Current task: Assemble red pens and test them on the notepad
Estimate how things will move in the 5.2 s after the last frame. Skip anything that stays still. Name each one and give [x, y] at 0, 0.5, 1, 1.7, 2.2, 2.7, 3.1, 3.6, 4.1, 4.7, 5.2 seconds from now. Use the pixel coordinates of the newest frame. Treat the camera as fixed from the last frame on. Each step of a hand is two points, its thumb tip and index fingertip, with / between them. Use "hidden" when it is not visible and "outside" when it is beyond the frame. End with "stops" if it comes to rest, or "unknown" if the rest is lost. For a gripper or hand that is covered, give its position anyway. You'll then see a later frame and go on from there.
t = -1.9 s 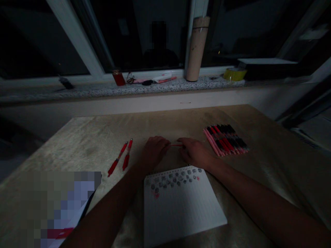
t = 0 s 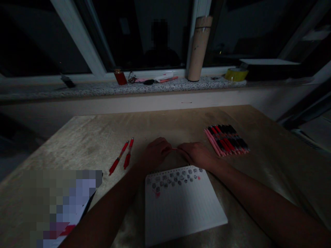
red retractable pen: [179, 149] [179, 148] [182, 141] [178, 144] [177, 145] [178, 145] [177, 146] [177, 145] [177, 144] [177, 144] [178, 147]
red rubber pen grip: [169, 148] [168, 147] [161, 151] [164, 151] [164, 151] [164, 151] [164, 151] [164, 151] [162, 150] [161, 145] [173, 148]
left hand: [171, 150]/[169, 152] [169, 149]/[171, 146] [156, 152]/[156, 152] [158, 146]/[158, 148] [160, 147]/[160, 148] [159, 147]/[159, 148] [162, 148]/[161, 149] [167, 149]/[166, 149] [163, 151]/[161, 151] [160, 146]/[159, 145] [170, 150]/[170, 150]
right hand: [179, 153]/[177, 151] [179, 151]/[179, 151] [183, 145]/[180, 143] [182, 148]/[178, 144] [182, 149]/[178, 146] [182, 148]/[178, 145] [181, 149]/[177, 146] [182, 149]/[178, 146] [183, 148]/[179, 145] [182, 148]/[179, 145] [180, 151]/[177, 149]

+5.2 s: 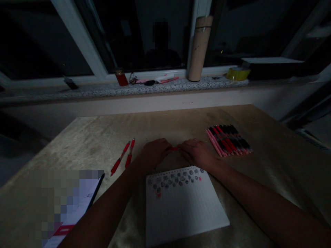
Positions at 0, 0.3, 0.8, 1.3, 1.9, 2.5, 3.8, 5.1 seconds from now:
red retractable pen: [179, 147] [179, 148] [190, 138] [187, 140] [185, 141] [182, 144] [175, 144] [168, 138]
red rubber pen grip: [174, 148] [174, 147] [183, 135] [181, 137] [178, 139] [176, 142] [185, 152] [176, 141]
small metal pen tip cone: hidden hidden hidden hidden [161, 138] [169, 142] hidden hidden
left hand: [171, 151]/[171, 150] [174, 150]/[174, 150] [159, 161]/[155, 158] [151, 167]/[153, 166] [162, 137]/[162, 135] [168, 141]/[169, 140] [160, 133]/[164, 135] [152, 131]/[154, 132]
right hand: [181, 152]/[177, 149] [181, 152]/[177, 149] [188, 141]/[186, 137] [186, 143]/[183, 140] [185, 145]/[181, 141] [183, 147]/[179, 143] [179, 144]/[175, 146] [181, 143]/[184, 149]

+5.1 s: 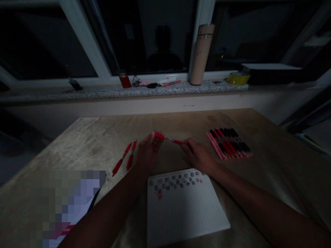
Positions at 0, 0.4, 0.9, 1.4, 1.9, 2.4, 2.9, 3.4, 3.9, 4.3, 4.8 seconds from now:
red retractable pen: [170, 140] [173, 140] [175, 142] [173, 141] [174, 138] [201, 148] [204, 146] [202, 147] [201, 148] [197, 147] [186, 180]
red rubber pen grip: [177, 143] [181, 142] [183, 144] [180, 144] [182, 140] [193, 154] [196, 155] [194, 155] [193, 157] [189, 157] hidden
left hand: [155, 133]/[156, 133] [157, 134]/[159, 134] [159, 135]/[161, 135] [157, 134]/[160, 134] [160, 135]/[162, 135] [188, 164]/[189, 154] [187, 161]/[188, 160] [188, 162]/[187, 168] [190, 165]/[186, 167] [187, 164]/[182, 167] [178, 165]/[173, 165]
right hand: [183, 145]/[185, 151] [185, 140]/[191, 151] [185, 140]/[192, 152] [184, 142]/[192, 153] [189, 137]/[191, 151] [212, 128]/[213, 143] [213, 128]/[216, 142] [212, 129]/[215, 143] [209, 130]/[211, 144] [194, 134]/[190, 150] [169, 187]/[180, 187]

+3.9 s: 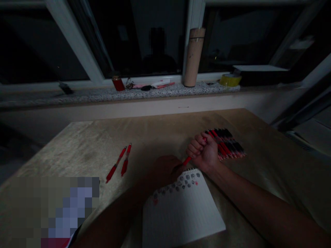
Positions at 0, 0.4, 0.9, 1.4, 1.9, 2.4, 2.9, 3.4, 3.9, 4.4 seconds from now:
red retractable pen: [195, 151] [191, 150] [181, 185] [181, 188] [180, 188] [181, 190] [182, 188] [183, 184] [191, 153] [187, 148]
red rubber pen grip: [188, 160] [184, 160] hidden hidden hidden hidden hidden hidden [184, 161] [177, 155]
left hand: [185, 168]/[181, 170] [182, 168]/[178, 170] [174, 169]/[170, 168] [176, 170]/[170, 170] [176, 171]/[170, 169] [176, 170]/[170, 169] [177, 170]/[170, 168] [176, 168]/[170, 168] [172, 158]/[174, 168] [174, 158]/[171, 166]
right hand: [203, 132]/[206, 146] [188, 137]/[185, 153] [164, 192]/[175, 191] [163, 192]/[177, 195] [164, 192]/[176, 194] [164, 195]/[177, 196] [163, 193]/[178, 194] [168, 191]/[179, 191] [184, 143]/[185, 153] [203, 133]/[189, 150]

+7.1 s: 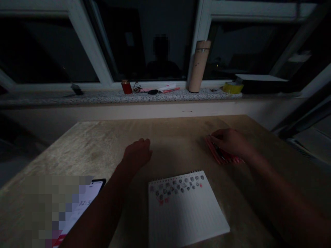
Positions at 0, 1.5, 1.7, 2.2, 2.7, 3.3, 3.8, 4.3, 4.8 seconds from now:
red retractable pen: hidden [180, 150] [185, 152] [193, 151] [193, 150] [193, 152] [181, 147] [182, 155] [182, 156]
left hand: [150, 151]/[149, 146] [179, 157]/[180, 157] [180, 158]/[181, 159] [179, 159]/[178, 163] [178, 158]/[175, 164] [178, 159]/[176, 165] [167, 146]/[165, 156] [171, 150]/[167, 158] [170, 149]/[167, 159]

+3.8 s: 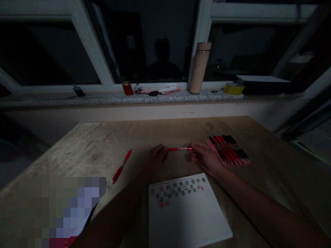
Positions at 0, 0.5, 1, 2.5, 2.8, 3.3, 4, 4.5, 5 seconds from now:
red retractable pen: [181, 149] [183, 157] [183, 158] [183, 157] [183, 156] [183, 158] [186, 155] stops
left hand: [168, 148]/[166, 158] [171, 152]/[168, 160] [170, 151]/[167, 160] [170, 151]/[167, 161] [170, 151]/[167, 161] [170, 151]/[166, 162] [166, 153]/[164, 155] [167, 158]/[168, 159] [167, 159]/[169, 158]
right hand: [193, 144]/[191, 149] [184, 158]/[184, 166] [183, 161]/[181, 160] [182, 159]/[181, 158] [182, 159]/[181, 156] [184, 159]/[184, 158] [187, 158]/[186, 157] stops

